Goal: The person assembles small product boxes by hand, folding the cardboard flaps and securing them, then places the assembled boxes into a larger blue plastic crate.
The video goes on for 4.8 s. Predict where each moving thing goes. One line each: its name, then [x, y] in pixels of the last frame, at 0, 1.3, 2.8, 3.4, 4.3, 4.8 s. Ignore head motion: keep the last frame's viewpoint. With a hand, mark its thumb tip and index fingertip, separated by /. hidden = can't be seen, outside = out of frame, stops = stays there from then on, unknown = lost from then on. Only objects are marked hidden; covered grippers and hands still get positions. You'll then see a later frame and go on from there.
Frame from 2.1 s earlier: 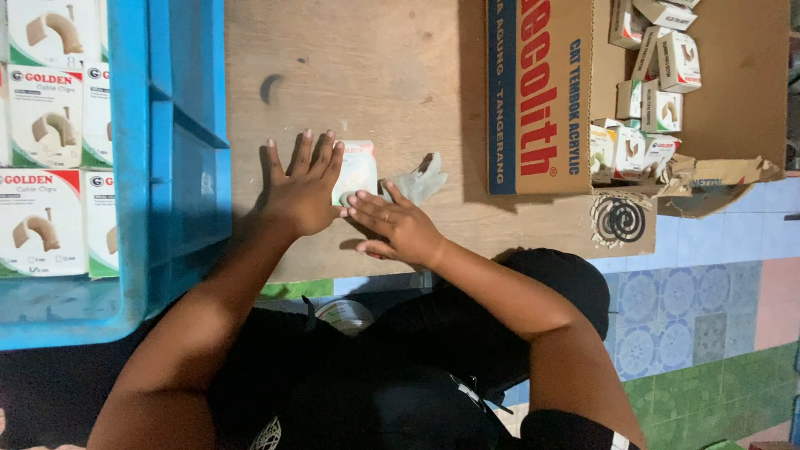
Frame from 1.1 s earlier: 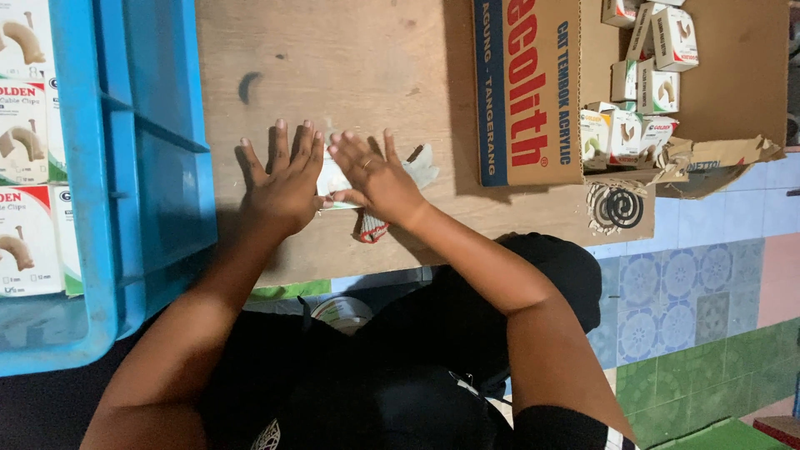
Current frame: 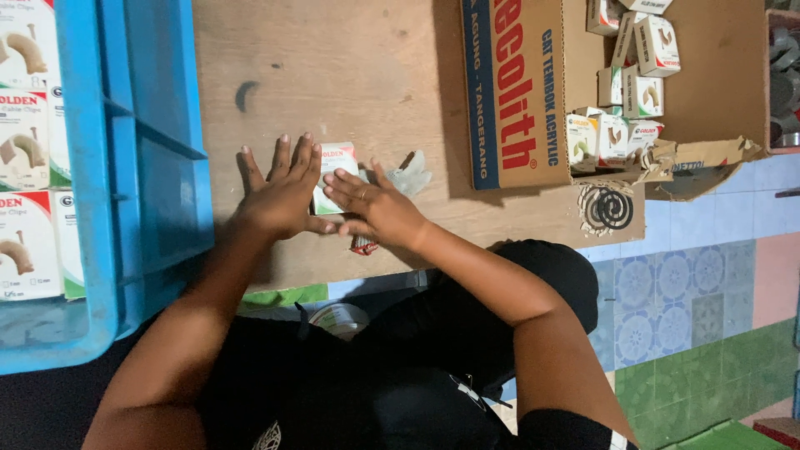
small white cable clip box: [335, 177] [326, 167] [325, 161] [330, 176] [332, 173] [328, 170]
grey work glove with red cuff: [388, 194] [377, 210] [377, 210] [377, 210] [373, 201] [377, 184]
left hand: [329, 225]/[313, 148] [315, 203]/[314, 136] [329, 196]/[323, 191] [325, 212]/[326, 150] [324, 209]/[327, 150] [318, 207]/[320, 142]
right hand: [338, 237]/[326, 192] [346, 203]/[323, 130] [337, 192]/[348, 197] [334, 215]/[331, 158] [371, 170]/[368, 163] [336, 232]/[324, 181]

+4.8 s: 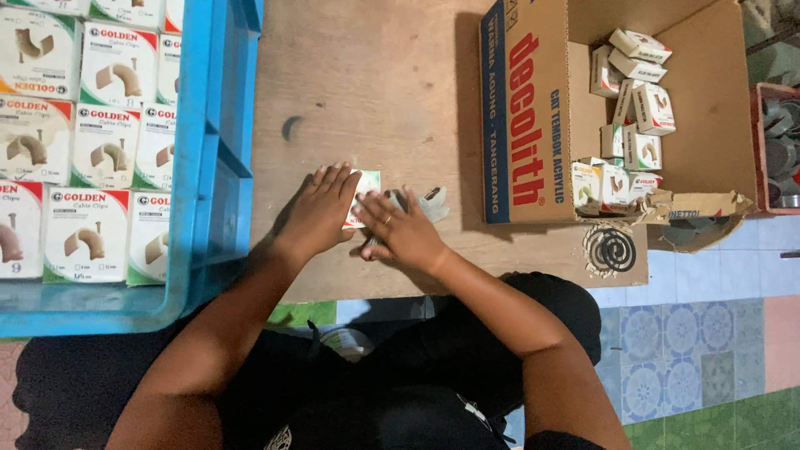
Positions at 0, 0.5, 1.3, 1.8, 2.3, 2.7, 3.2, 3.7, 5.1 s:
grey work glove with red cuff: [402, 214] [399, 221] [403, 217] [402, 218] [398, 226] [399, 223] [399, 220] [398, 230] [402, 220]
left hand: [349, 231]/[356, 174] [345, 228]/[358, 171] [344, 228]/[351, 162] [345, 231]/[352, 161] [349, 236]/[346, 165] stops
right hand: [362, 255]/[355, 209] [361, 239]/[366, 182] [344, 263]/[343, 208] [343, 249]/[339, 205] [354, 217]/[356, 176] [349, 228]/[349, 185] [350, 249]/[344, 212] [365, 214]/[366, 180] [350, 245]/[358, 199]

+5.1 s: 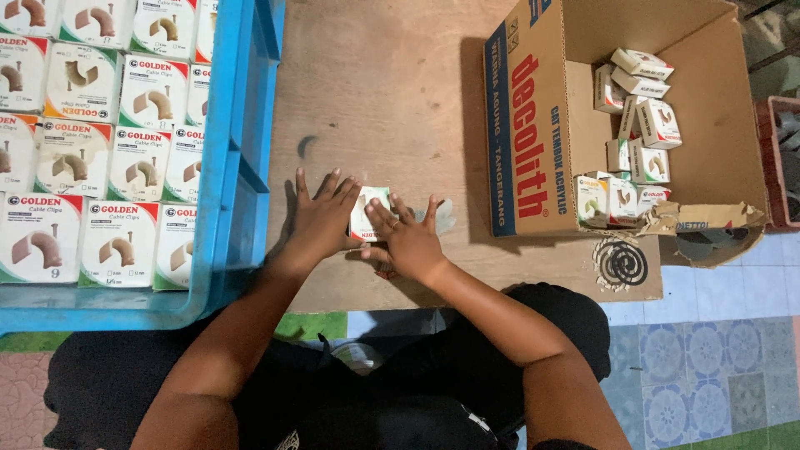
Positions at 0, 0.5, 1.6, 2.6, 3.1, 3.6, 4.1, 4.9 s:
small white cable clip box: [370, 214] [370, 213] [371, 213] [373, 212] [378, 195] [383, 203] [371, 208] [373, 216]
grey work glove with red cuff: [410, 230] [410, 230] [414, 230] [414, 248] [414, 248] [414, 248] [414, 248] [414, 241]
left hand: [360, 242]/[356, 184] [359, 241]/[357, 184] [362, 241]/[358, 184] [362, 240]/[360, 184] [363, 220]/[369, 173] [362, 207]/[364, 210] [368, 239]/[373, 220] [363, 243]/[364, 196]
right hand: [361, 255]/[369, 211] [368, 275]/[374, 223] [370, 271]/[372, 225] [379, 246]/[384, 179] [387, 222]/[388, 175] [393, 213]/[393, 184] [388, 235]/[389, 227] [398, 233]/[388, 219]

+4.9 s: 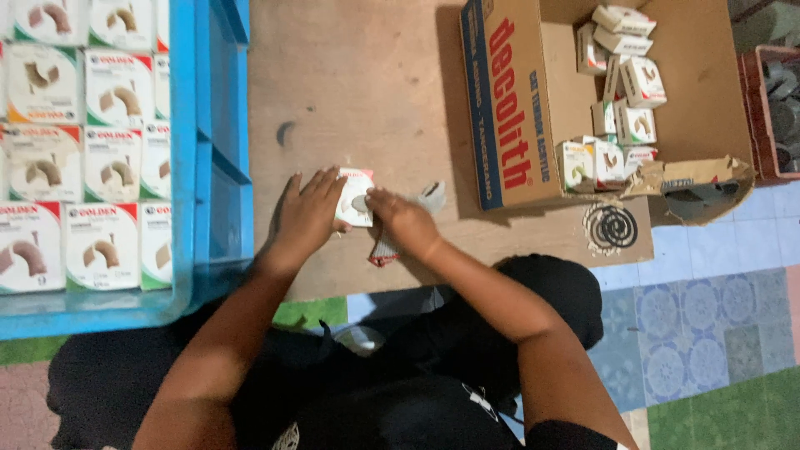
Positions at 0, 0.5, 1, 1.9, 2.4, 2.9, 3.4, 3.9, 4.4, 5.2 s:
grey work glove with red cuff: [398, 220] [400, 211] [391, 212] [388, 204] [392, 209] [396, 210] [399, 210] [399, 215] [402, 211] [399, 207]
left hand: [346, 226]/[342, 178] [347, 228]/[341, 177] [344, 228]/[340, 175] [340, 227]/[340, 162] [346, 229]/[340, 167] [348, 229]/[337, 167] [347, 228]/[334, 157] [346, 227]/[338, 172] [348, 225]/[338, 170] [345, 226]/[344, 169]
right hand: [381, 213]/[370, 200] [369, 223]/[347, 194] [339, 237]/[348, 179] [338, 239]/[331, 202] [357, 245]/[352, 202] [353, 237]/[350, 191] [341, 227]/[342, 181] [371, 248]/[364, 207] [362, 256]/[354, 217] [352, 257]/[344, 208]

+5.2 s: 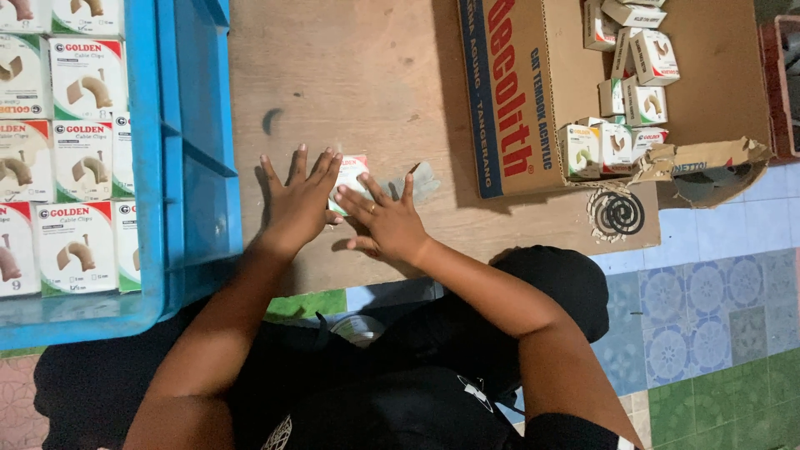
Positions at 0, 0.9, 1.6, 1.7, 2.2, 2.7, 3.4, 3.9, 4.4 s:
small white cable clip box: [349, 184] [351, 187] [345, 191] [345, 181] [346, 165] [348, 180] stops
grey work glove with red cuff: [392, 198] [394, 220] [394, 225] [394, 225] [394, 225] [394, 225] [394, 225] [396, 214] [401, 200]
left hand: [338, 217]/[335, 158] [340, 217]/[333, 158] [336, 222]/[328, 157] [330, 210]/[331, 150] [341, 185]/[339, 158] [339, 194]/[343, 176] [346, 208]/[351, 195] [338, 217]/[342, 206] [338, 212]/[338, 208]
right hand: [345, 249]/[336, 199] [374, 207]/[378, 185] [361, 222]/[340, 156] [359, 211]/[337, 153] [356, 190]/[347, 161] [367, 193]/[360, 168] [369, 210]/[372, 210] [400, 185]/[397, 180] [355, 235]/[353, 199]

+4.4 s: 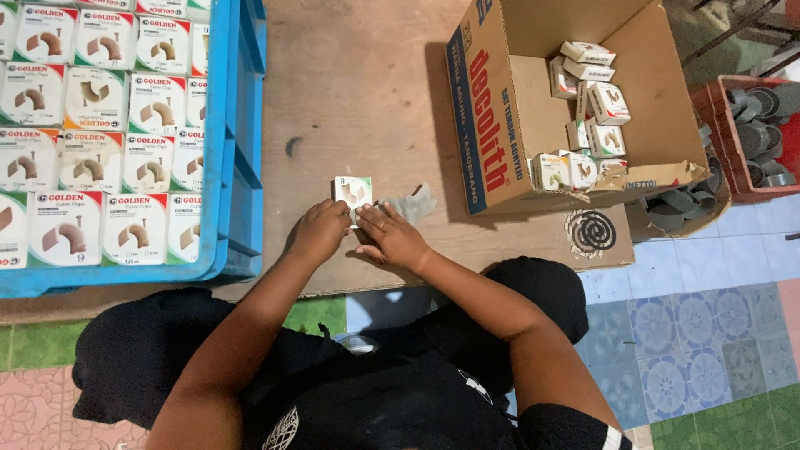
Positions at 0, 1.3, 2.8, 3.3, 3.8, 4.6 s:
left hand: [344, 230]/[345, 226] [343, 232]/[339, 179] stops
right hand: [358, 249]/[357, 219] [348, 221]/[354, 187] [354, 253]/[345, 222] [358, 241]/[361, 202] [346, 238]/[338, 205] [372, 228]/[369, 204]

